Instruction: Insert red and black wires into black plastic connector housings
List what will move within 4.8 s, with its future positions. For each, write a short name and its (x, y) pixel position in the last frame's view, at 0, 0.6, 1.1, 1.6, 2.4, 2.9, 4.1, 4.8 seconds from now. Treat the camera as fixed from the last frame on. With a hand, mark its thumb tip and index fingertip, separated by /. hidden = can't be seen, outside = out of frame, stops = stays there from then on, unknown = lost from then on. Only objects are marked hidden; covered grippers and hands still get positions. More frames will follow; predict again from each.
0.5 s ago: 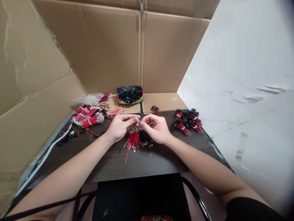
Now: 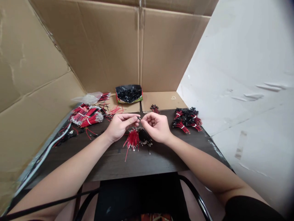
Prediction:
small black plastic connector housing: (139, 118) (139, 119) (140, 119) (140, 121) (138, 119) (138, 118) (128, 110) (129, 111)
short red wire with metal terminal: (142, 120) (142, 121) (143, 121) (143, 122) (142, 120) (142, 120) (138, 113) (138, 115)
left hand: (138, 119)/(139, 116) (138, 120)/(140, 117) (139, 119)/(140, 119) (141, 122)/(142, 120) (139, 119)/(139, 118) (139, 119)/(139, 119) (129, 110)/(129, 110) (131, 110)/(130, 111)
right hand: (141, 122)/(143, 124) (142, 123)/(144, 124) (143, 124)/(144, 125) (143, 124)/(143, 126) (144, 121)/(144, 123) (144, 121)/(145, 123) (143, 129)/(141, 130) (142, 129)/(142, 132)

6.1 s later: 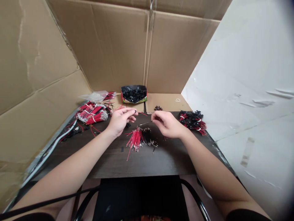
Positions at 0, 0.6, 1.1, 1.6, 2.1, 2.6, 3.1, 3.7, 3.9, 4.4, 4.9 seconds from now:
short black wire with metal terminal: (148, 123) (150, 118) (151, 113) stops
right hand: (155, 120)/(154, 123) (155, 115)/(154, 115) (154, 115)/(154, 116) (154, 116)/(154, 115) (153, 118)/(153, 117) (153, 118)/(153, 117) (152, 121)/(152, 119) (153, 121)/(153, 118) stops

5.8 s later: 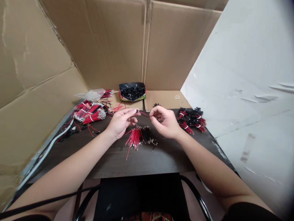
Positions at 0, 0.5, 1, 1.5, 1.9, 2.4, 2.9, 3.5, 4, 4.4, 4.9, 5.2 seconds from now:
small black plastic connector housing: (137, 110) (138, 112) (139, 112) (138, 112) (134, 110) (138, 113) (142, 116) (138, 113) (142, 115) stops
short red wire with metal terminal: (146, 114) (146, 112) (146, 113) (146, 112) (145, 111) (148, 118) (148, 120) (145, 114) (146, 116) stops
short black wire with metal terminal: (148, 112) (149, 111) (148, 111) (150, 111) (150, 111) (149, 113) (148, 115) (147, 117) stops
left hand: (138, 111)/(139, 111) (139, 112)/(139, 112) (140, 113)/(140, 112) (138, 113)/(138, 112) (134, 110)/(135, 110) (140, 114)/(141, 112) (142, 117)/(144, 115) (138, 112)/(138, 112) (142, 117)/(142, 115) stops
right hand: (151, 119)/(151, 118) (154, 115)/(151, 116) (154, 117)/(148, 116) (151, 113)/(152, 111) (153, 112)/(152, 111) (149, 116)/(149, 114) (144, 119)/(147, 117) (148, 119)/(146, 120) stops

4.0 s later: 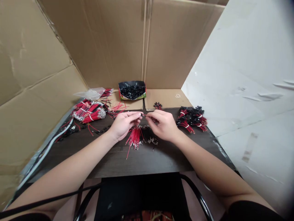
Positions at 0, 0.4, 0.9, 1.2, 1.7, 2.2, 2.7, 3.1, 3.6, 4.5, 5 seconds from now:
right hand: (149, 119)/(146, 120) (149, 118)/(146, 119) (149, 119)/(145, 120) (149, 119)/(146, 119) (149, 118)/(146, 119) (149, 119)/(146, 121) (149, 119)/(146, 121) (149, 120)/(147, 123) (149, 121)/(147, 124) stops

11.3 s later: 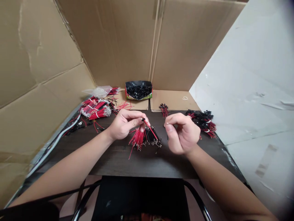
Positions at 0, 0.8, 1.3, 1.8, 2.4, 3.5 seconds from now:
short red wire with metal terminal: (152, 131) (155, 116) (157, 116) (154, 118) (155, 119) (151, 121)
short black wire with metal terminal: (165, 125) (153, 134) (151, 125) (153, 120) (152, 122) (150, 122)
left hand: (146, 122)/(148, 126) (148, 120)/(147, 127) (146, 118)/(149, 119) (147, 120)/(150, 120) stops
right hand: (168, 127)/(167, 127) (154, 135)/(151, 134) (153, 129)/(150, 128) (155, 124)/(153, 122) stops

